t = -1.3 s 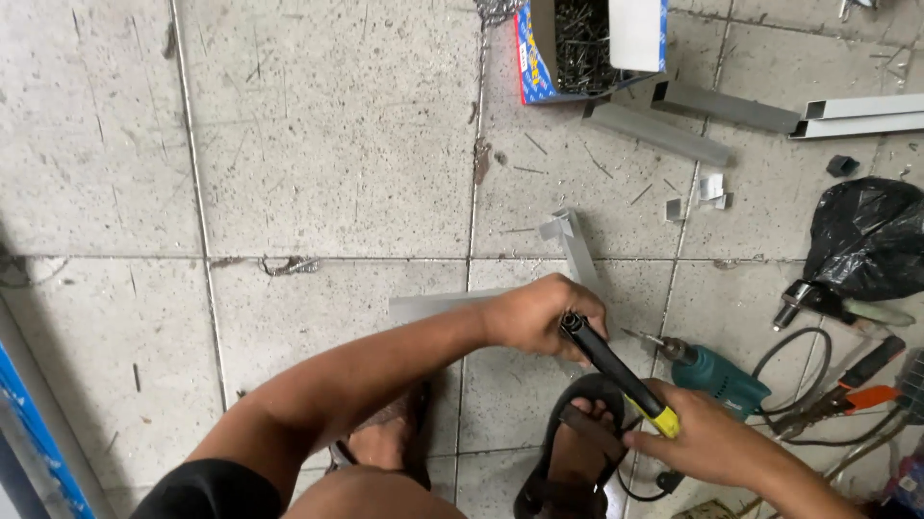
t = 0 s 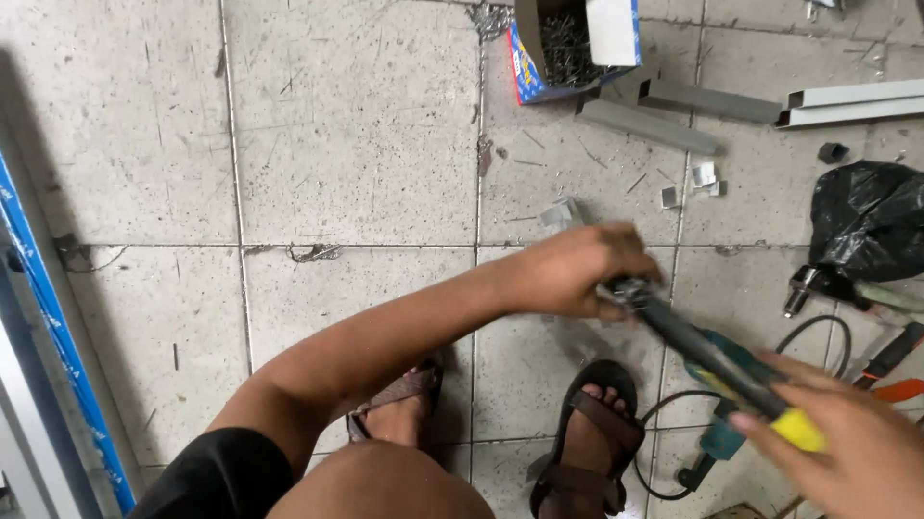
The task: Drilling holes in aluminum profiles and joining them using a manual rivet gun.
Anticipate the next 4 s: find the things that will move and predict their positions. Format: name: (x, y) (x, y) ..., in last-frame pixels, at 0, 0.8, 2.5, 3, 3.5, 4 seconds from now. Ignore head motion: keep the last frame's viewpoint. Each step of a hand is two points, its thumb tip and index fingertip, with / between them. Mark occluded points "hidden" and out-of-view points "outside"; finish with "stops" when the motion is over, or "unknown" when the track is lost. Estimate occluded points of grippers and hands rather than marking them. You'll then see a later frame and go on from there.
black rivet gun with yellow grips: (707, 360) (685, 259) stops
aluminum profile with corner bracket: hidden (473, 271) (473, 269) (475, 271) (474, 273) (528, 293)
left hand: (620, 320)/(647, 284) (530, 283)/(532, 279) (526, 284)/(525, 274) (522, 286)/(525, 268) (510, 286)/(527, 265) (585, 316)/(594, 258)
right hand: (740, 426)/(741, 406) (641, 291)/(638, 265) (559, 292)/(547, 263) unknown

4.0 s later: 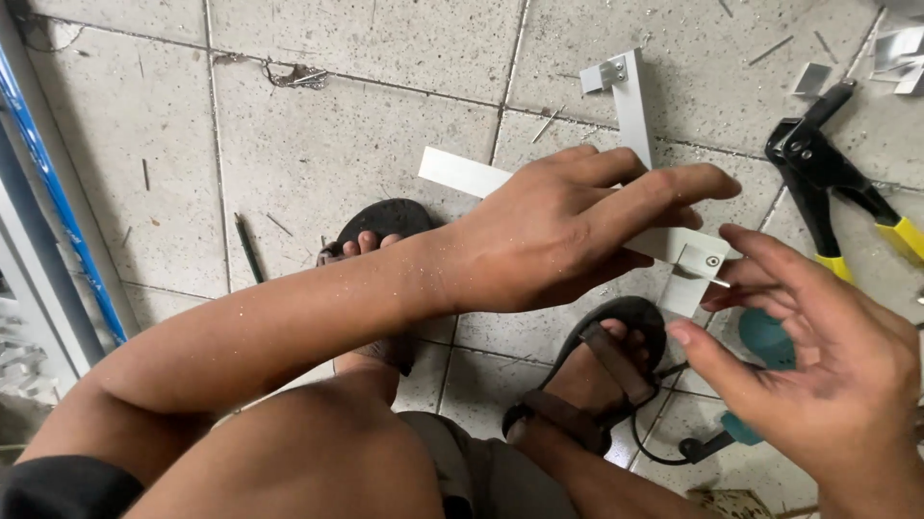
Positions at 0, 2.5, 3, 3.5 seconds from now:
aluminum profile with corner bracket: (577, 212) (482, 191) stops
teal electric drill: (772, 350) hidden hidden (747, 386)
left hand: (659, 265)/(717, 177) (549, 218)/(547, 229) stops

